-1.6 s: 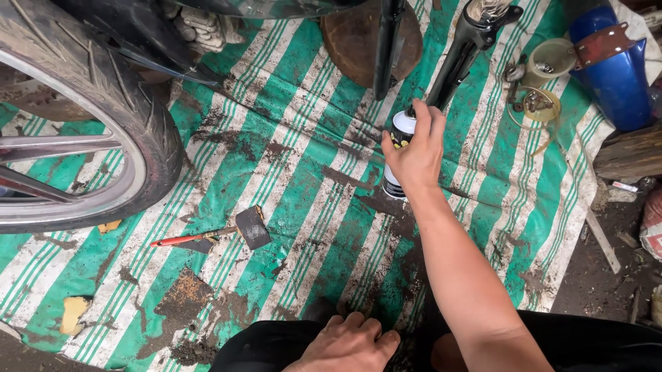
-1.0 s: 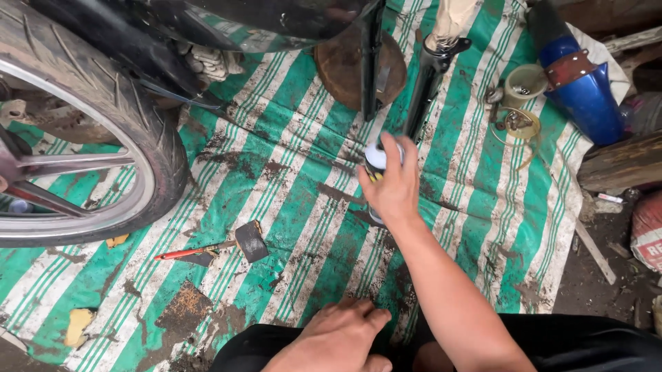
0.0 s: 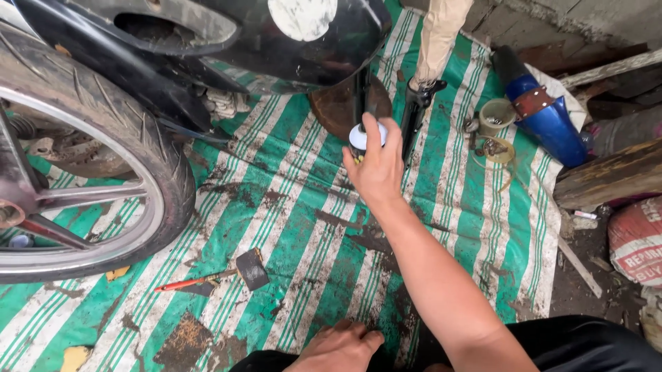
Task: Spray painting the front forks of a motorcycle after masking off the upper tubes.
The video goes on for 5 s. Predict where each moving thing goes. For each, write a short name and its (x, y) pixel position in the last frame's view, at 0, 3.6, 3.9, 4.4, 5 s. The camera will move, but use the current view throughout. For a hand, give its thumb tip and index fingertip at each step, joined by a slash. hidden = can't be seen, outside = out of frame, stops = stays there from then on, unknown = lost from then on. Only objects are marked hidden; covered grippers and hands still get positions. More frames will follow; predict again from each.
spray paint can: (365, 150) (654, 316) outside outside (345, 347)
right hand: (349, 150)/(365, 116) outside (521, 369)/(560, 291) (398, 343)/(416, 299) (326, 327)/(378, 286)

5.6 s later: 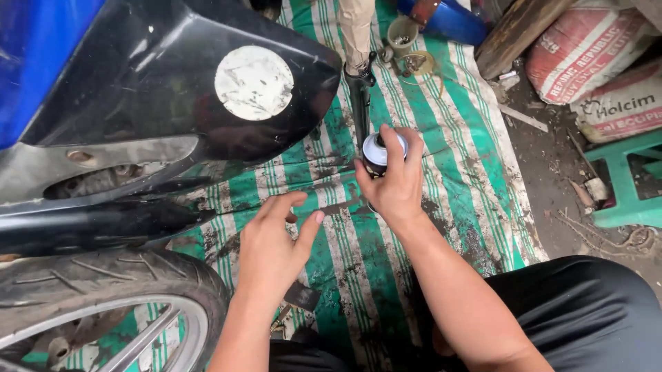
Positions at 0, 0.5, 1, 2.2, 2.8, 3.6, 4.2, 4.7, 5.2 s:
spray paint can: (380, 165) (372, 174) (378, 171) (394, 167) (398, 168) (382, 178) (380, 187) (382, 190) (361, 206)
left hand: (316, 217)/(303, 200) (317, 222)/(306, 204) (320, 222)/(310, 203) (318, 224)/(309, 203) (316, 224)/(308, 203) (318, 227)/(309, 205) (318, 226)/(310, 204) (319, 227)/(312, 204) (331, 248)/(324, 222)
right hand: (360, 162)/(384, 128) (352, 168)/(381, 130) (358, 161)/(387, 126) (375, 154)/(408, 119) (379, 151)/(415, 115) (367, 168)/(384, 136) (369, 178)/(381, 148) (370, 182)/(384, 152) (350, 205)/(366, 169)

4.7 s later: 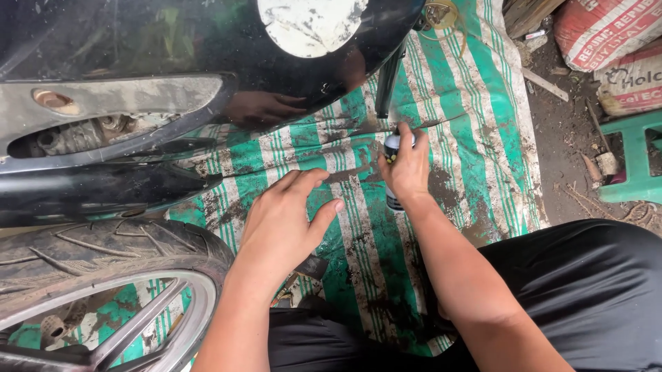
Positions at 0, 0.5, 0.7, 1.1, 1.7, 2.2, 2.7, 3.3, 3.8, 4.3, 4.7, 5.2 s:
spray paint can: (394, 165) (370, 181) (374, 151) (370, 172) (368, 175) (368, 173) (348, 160) (329, 75) (337, 74) (335, 82) (338, 85) (349, 97)
left hand: (331, 204)/(323, 176) (340, 227)/(332, 197) (339, 224)/(329, 194) (339, 225)/(328, 195) (341, 228)/(329, 197) (341, 228)/(330, 197) (344, 230)/(331, 198) (337, 227)/(325, 194) (346, 230)/(337, 194) (349, 235)/(338, 195) (356, 238)/(344, 197) (371, 243)/(360, 199)
right hand: (381, 156)/(401, 124) (358, 180)/(380, 140) (355, 148)/(382, 110) (357, 166)/(375, 130) (356, 170)/(373, 135) (355, 169)/(371, 135) (340, 167)/(345, 130) (313, 94)/(321, 54) (325, 83)/(326, 41) (323, 96)/(325, 52) (330, 103)/(332, 59) (338, 114)/(342, 78)

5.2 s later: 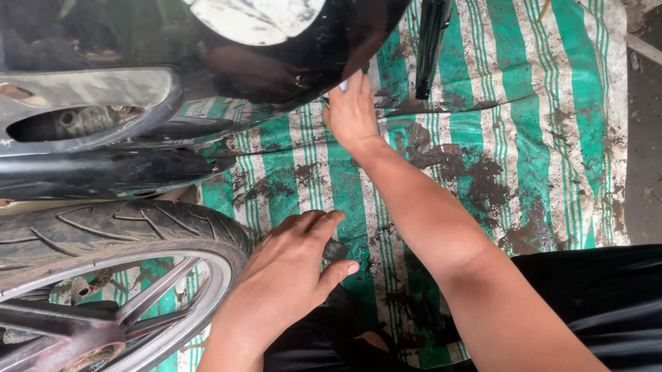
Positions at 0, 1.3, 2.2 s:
spray paint can: (339, 91) (348, 121) (345, 131)
left hand: (346, 266)/(337, 214) (345, 270)/(332, 220) (339, 270)/(325, 221)
right hand: (330, 111)/(329, 71) (344, 135)/(344, 113) (344, 145)/(337, 111)

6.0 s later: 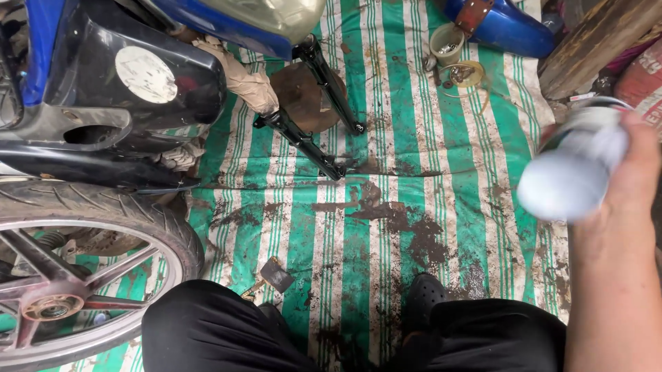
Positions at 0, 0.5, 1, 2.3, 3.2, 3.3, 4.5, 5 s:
spray paint can: (574, 160) (602, 184) (627, 205) (379, 273) (610, 93) (619, 67) outside outside

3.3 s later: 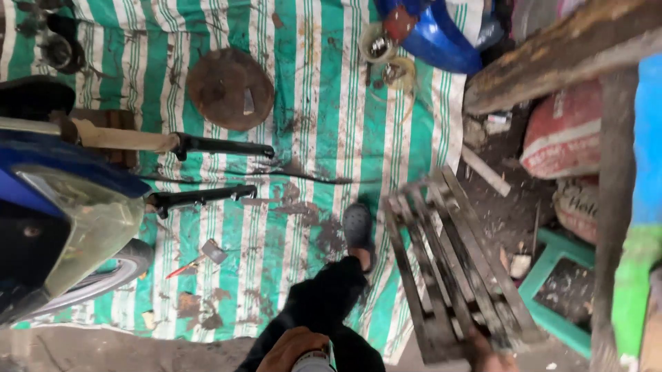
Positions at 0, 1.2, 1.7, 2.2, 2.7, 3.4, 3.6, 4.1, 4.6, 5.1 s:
spray paint can: (314, 362) (328, 103) (330, 63) (303, 90) (288, 127) (271, 144) (261, 150) (256, 151) stops
slatted wooden stool: (455, 267) (364, 67) stops
left hand: (320, 359)/(325, 342) (349, 107)/(317, 93) (406, 228)/(361, 226) (359, 269)/(328, 273) (352, 300)/(349, 313) (380, 332)/(386, 335) (382, 331)/(388, 333) (389, 334)/(394, 336) stops
right hand: (473, 317)/(479, 317) (330, 129)/(308, 79) (313, 28)/(293, 37) (301, 81)/(273, 61) (287, 125)/(248, 103) (267, 159)/(245, 141) (257, 164)/(234, 145) (247, 162)/(225, 144) (244, 163)/(221, 145) (245, 159)/(221, 139)

